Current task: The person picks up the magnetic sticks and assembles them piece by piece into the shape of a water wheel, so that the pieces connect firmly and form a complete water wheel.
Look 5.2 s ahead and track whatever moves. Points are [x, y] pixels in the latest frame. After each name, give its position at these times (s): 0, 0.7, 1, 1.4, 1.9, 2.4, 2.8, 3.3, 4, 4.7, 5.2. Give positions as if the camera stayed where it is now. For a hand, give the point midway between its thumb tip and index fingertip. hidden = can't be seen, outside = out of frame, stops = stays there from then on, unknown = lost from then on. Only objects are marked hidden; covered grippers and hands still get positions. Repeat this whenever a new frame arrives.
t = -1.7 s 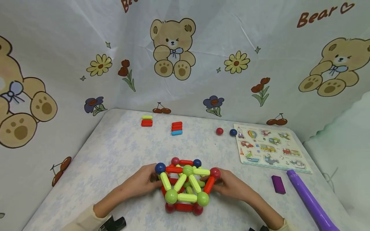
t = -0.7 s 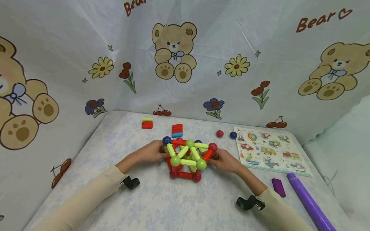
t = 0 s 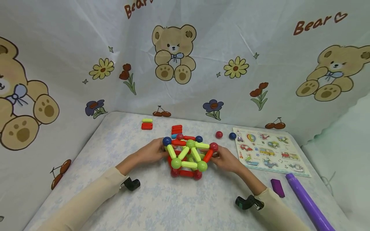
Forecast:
magnetic stick-and-ball wheel assembly: [189, 156] [193, 144] [194, 143] [193, 145] [193, 151] [193, 159] [192, 164] stops
red magnetic stick: [147, 128] [147, 128] [147, 128] [147, 128] [147, 128] [147, 128] [147, 128] [147, 128] [147, 128] [150, 143] [166, 161]
left hand: [174, 152] [175, 141] [177, 140] [178, 141] [180, 147] [178, 153] [175, 157] [165, 152] [151, 130] [154, 145] [170, 162]
right hand: [207, 155] [212, 146] [212, 143] [211, 144] [210, 149] [211, 157] [213, 162] [221, 165] [223, 158] [220, 160] [220, 159]

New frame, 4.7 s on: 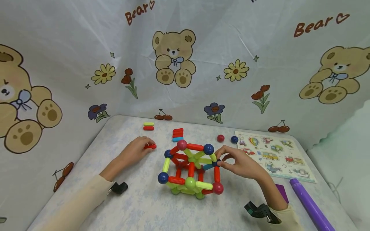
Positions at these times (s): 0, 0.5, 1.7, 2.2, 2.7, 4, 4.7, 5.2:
red magnetic stick: [151, 146] [165, 164] [172, 174] stops
red magnetic stick: [149, 128] [149, 128] hidden [149, 128] [148, 133] [184, 176] stops
left hand: [155, 148] [169, 165] [162, 133] [153, 129] [153, 134] [188, 177] [186, 176] [177, 175]

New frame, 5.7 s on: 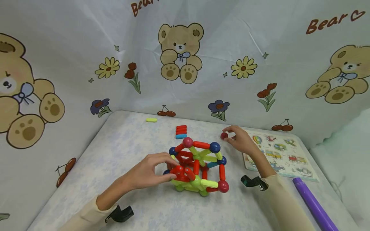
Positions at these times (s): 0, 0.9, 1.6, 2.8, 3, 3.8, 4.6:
pink-red magnetic ball: [224, 136] [220, 130] [184, 168] stops
light blue magnetic stick: [181, 136] [181, 136] [181, 136] [181, 136] [181, 137] [174, 130] [206, 175]
left hand: [180, 174] [175, 174] [175, 175] [184, 139] [183, 140] [179, 132] [211, 178]
right hand: [227, 137] [223, 132] [185, 170] [217, 146] [216, 147] stops

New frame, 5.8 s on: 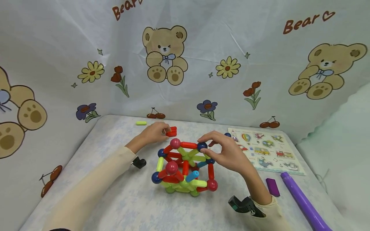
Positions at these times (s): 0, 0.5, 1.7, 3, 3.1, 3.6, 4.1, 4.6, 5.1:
red magnetic stick: [171, 134] [171, 135] [207, 175] [209, 179] [209, 179] [209, 179] [209, 179] [209, 179] hidden
dark blue magnetic ball: [228, 135] [228, 135] [228, 135] [228, 136] [228, 137] [225, 142] [219, 135] [205, 169] [203, 173]
left hand: [171, 136] [171, 137] [210, 178] [206, 180] [205, 180] [201, 177] [168, 137] [160, 126] [168, 130]
right hand: [202, 148] [202, 148] [217, 135] [227, 136] [227, 137] [225, 141] [221, 137] [206, 172] [203, 178]

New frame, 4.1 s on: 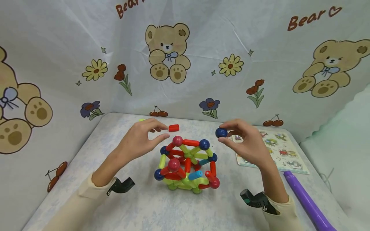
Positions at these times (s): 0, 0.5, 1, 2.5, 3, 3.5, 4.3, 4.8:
dark blue magnetic ball: [221, 133] [206, 167] [205, 170] stops
red magnetic stick: [174, 130] [174, 130] [174, 130] [187, 159] [190, 167] stops
left hand: [171, 135] [162, 124] [170, 128] [186, 162] [189, 170] [189, 172] [156, 118] [146, 123]
right hand: [223, 135] [208, 170] [205, 175] [207, 173] [207, 173] [206, 173] [206, 171] [213, 147]

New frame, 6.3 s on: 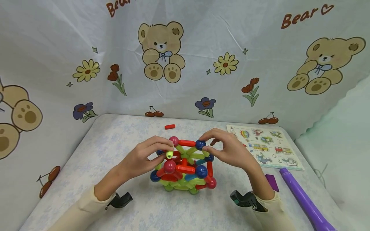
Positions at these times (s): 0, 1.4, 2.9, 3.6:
red magnetic stick: [170, 126] [170, 126] [177, 121] [204, 155]
left hand: [171, 155] [166, 137] [180, 123] [205, 155]
right hand: [204, 147] [204, 146] [206, 146] [214, 140]

